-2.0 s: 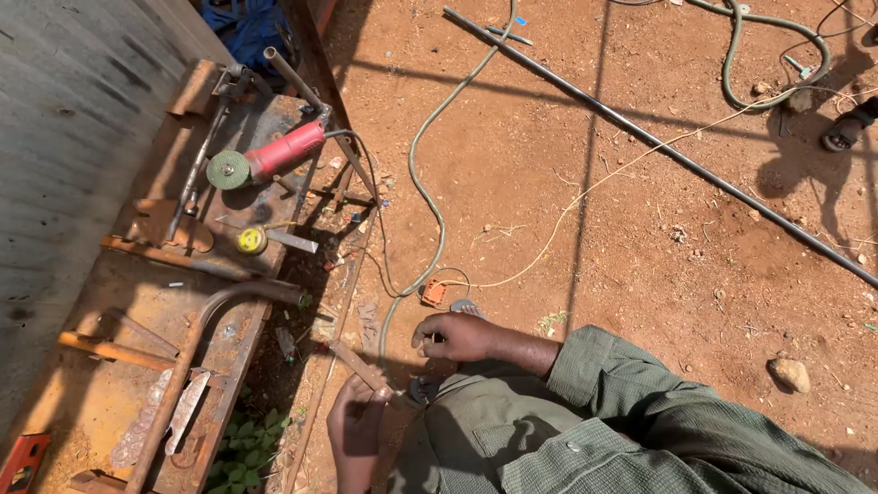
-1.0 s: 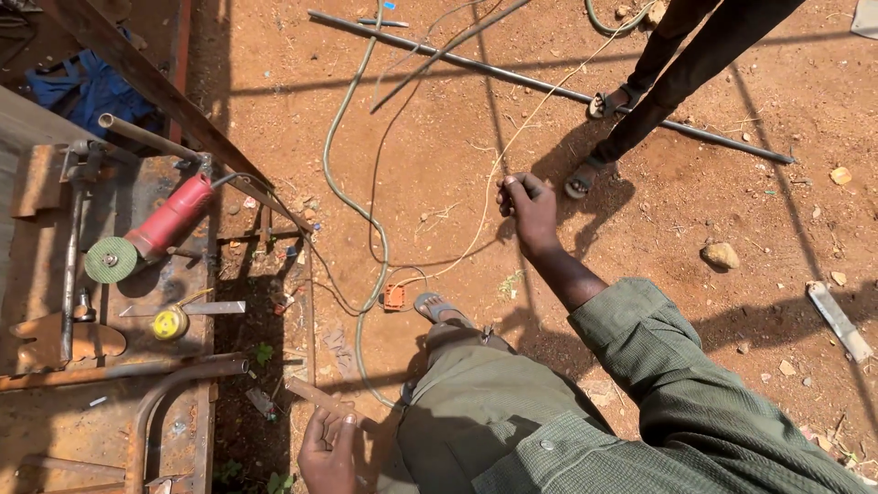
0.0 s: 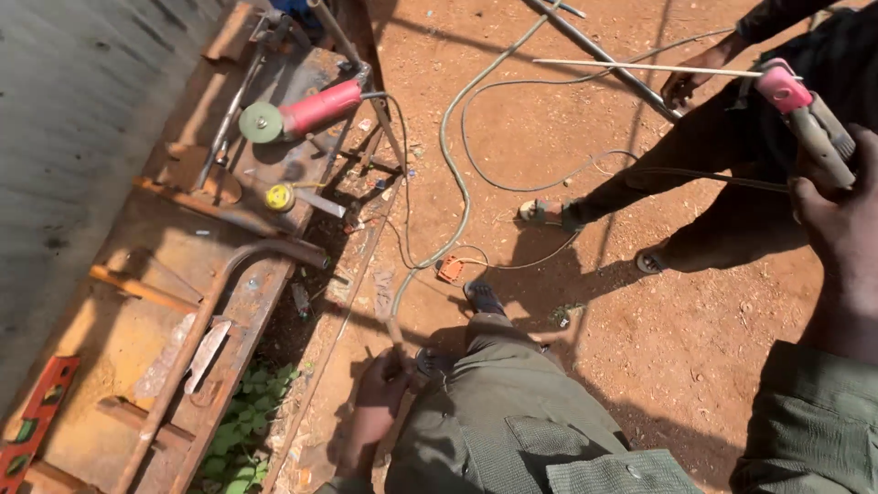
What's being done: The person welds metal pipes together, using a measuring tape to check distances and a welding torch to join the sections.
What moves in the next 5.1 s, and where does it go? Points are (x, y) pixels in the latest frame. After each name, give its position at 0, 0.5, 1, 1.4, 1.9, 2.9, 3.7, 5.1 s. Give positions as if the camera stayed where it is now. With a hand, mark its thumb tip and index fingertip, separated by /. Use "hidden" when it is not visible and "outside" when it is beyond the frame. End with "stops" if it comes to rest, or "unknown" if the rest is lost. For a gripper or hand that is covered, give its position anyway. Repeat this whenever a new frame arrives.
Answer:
short rusty metal pipe: (397, 338) (366, 352) (336, 378) (304, 396) (308, 401) (306, 402) (309, 404) (303, 411)
red and grey welding electrode holder: (807, 121) (559, 177) (368, 278) (352, 328) (323, 361) (324, 361) (329, 358) (319, 361)
left hand: (408, 368)/(410, 360) (386, 369)/(381, 366) (364, 391)/(349, 382) (327, 403)/(322, 402) (331, 402)/(333, 401) (330, 402)/(330, 399) (335, 403)/(335, 401) (323, 411)/(325, 404)
right hand: (788, 188)/(834, 139) (594, 194)/(597, 174) (408, 296)/(401, 297) (388, 344)/(367, 321) (366, 382)/(313, 344) (368, 380)/(314, 346) (373, 376)/(322, 341) (363, 380)/(311, 347)

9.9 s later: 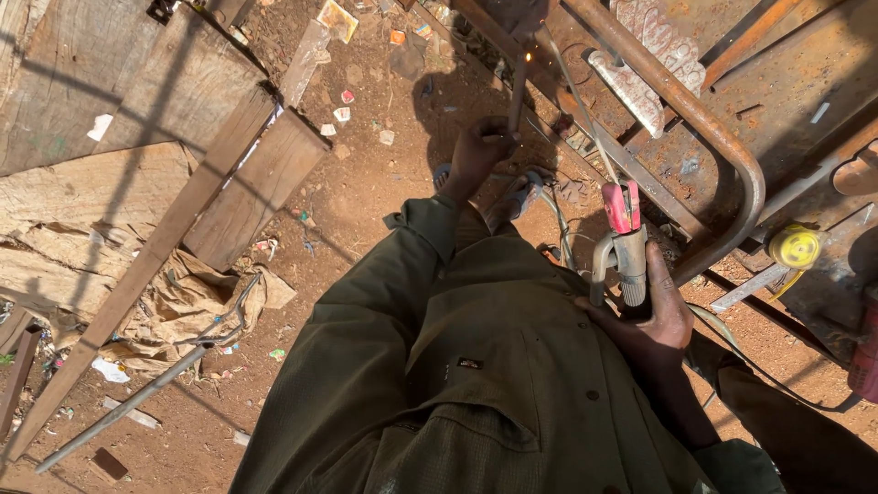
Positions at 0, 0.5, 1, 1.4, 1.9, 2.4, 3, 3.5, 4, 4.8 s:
red and grey welding electrode holder: (628, 244) (629, 241) (611, 242) stops
right hand: (580, 302)/(650, 248) (583, 300)/(653, 244) (574, 301)/(637, 240) (574, 303)/(635, 237) (572, 304)/(632, 237) (572, 302)/(632, 238) stops

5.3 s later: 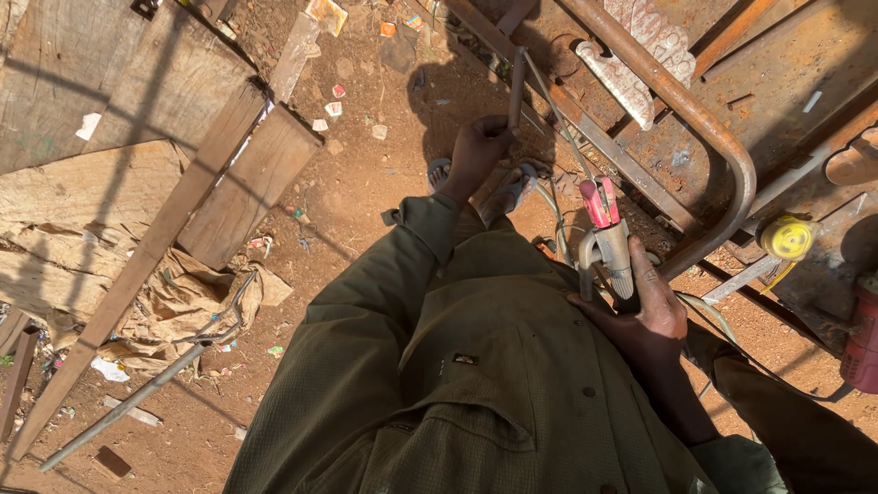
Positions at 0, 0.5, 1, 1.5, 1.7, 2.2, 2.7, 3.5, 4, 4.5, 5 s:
short rusty metal pipe: (516, 92) (515, 91) (522, 107) (563, 162) (567, 219) (599, 267) (593, 234) (591, 220) (594, 225) (593, 227) (593, 233)
red and grey welding electrode holder: (610, 239) (616, 242) (636, 263) (653, 344) (640, 411) outside (640, 482) (601, 437) (602, 439) (604, 440) (594, 438)
left hand: (514, 131)/(514, 124) (516, 131)/(515, 129) (511, 140)/(518, 128) (554, 181)/(574, 166) (541, 227)/(556, 212) (569, 283)/(575, 275) (566, 249)/(574, 250) (560, 245)/(568, 242) (567, 250)/(572, 243) (565, 252)/(572, 243) (565, 258)/(570, 254)
right hand: (572, 302)/(636, 239) (573, 300)/(643, 244) (583, 313)/(661, 264) (571, 360)/(672, 364) (561, 412)/(652, 436) (571, 487)/outside (569, 478)/outside (538, 461)/(611, 449) (539, 462)/(609, 449) (542, 465)/(613, 449) (540, 471)/(601, 444)

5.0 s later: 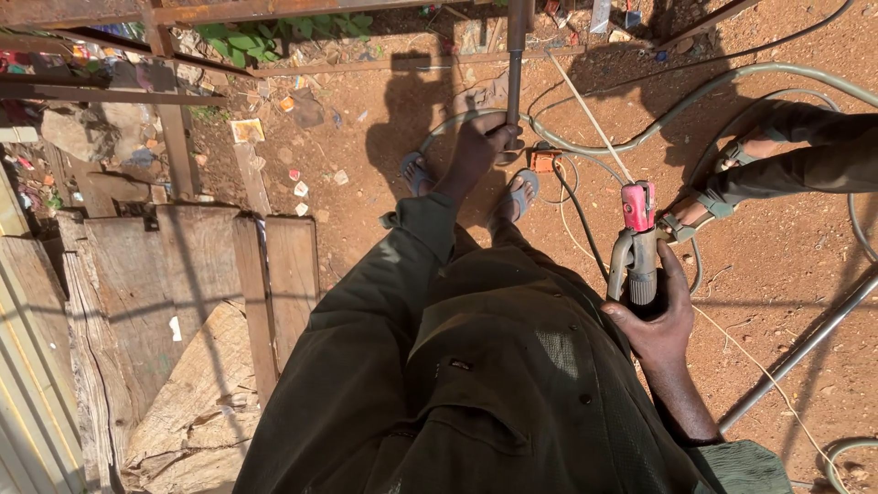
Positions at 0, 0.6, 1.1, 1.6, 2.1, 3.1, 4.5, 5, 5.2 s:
short rusty metal pipe: (514, 91) (520, 95) (522, 100) (522, 109) (525, 128) (516, 104) (510, 86) stops
red and grey welding electrode holder: (641, 243) outside hidden hidden hidden hidden hidden hidden hidden
yellow tape measure: outside outside outside outside outside (560, 161) (502, 229) stops
left hand: (512, 129)/(518, 124) (517, 132)/(522, 126) (518, 131)/(521, 126) (518, 139)/(520, 131) (526, 145)/(527, 139) (514, 124)/(519, 116) (496, 102)/(513, 93) (494, 105)/(510, 95) (493, 108)/(509, 97)
right hand: (605, 308)/(663, 246) outside unknown

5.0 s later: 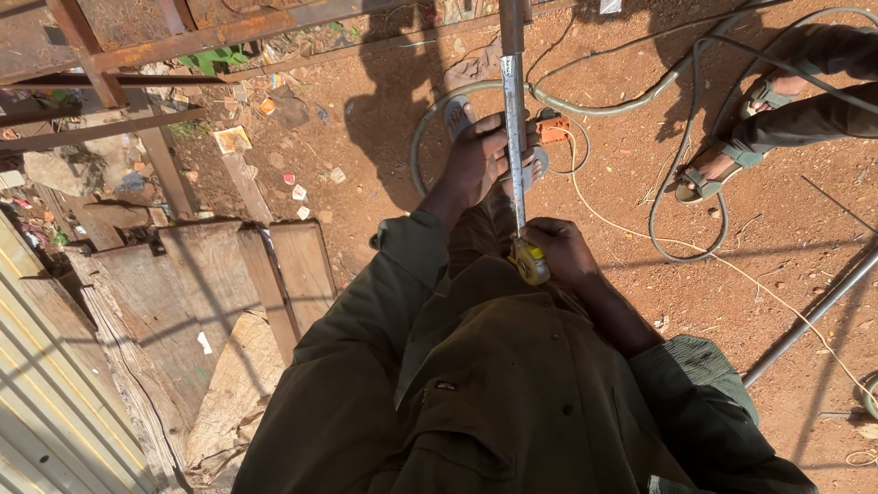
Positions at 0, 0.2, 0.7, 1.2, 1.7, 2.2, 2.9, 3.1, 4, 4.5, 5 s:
red and grey welding electrode holder: hidden hidden hidden hidden (807, 254) (807, 254) hidden hidden (697, 265) (702, 269) (862, 270)
yellow tape measure: (531, 261) (532, 262) (530, 264) (529, 265) (541, 261) (581, 146) hidden hidden hidden hidden hidden
right hand: (525, 231)/(518, 233) (526, 231)/(518, 232) (525, 234)/(517, 234) (524, 234)/(516, 237) (542, 220)/(526, 228) (581, 149)/(581, 118) (614, 8)/outside (625, 26)/outside (680, 317)/(743, 269) (662, 310)/(697, 274) (777, 283)/(829, 249)

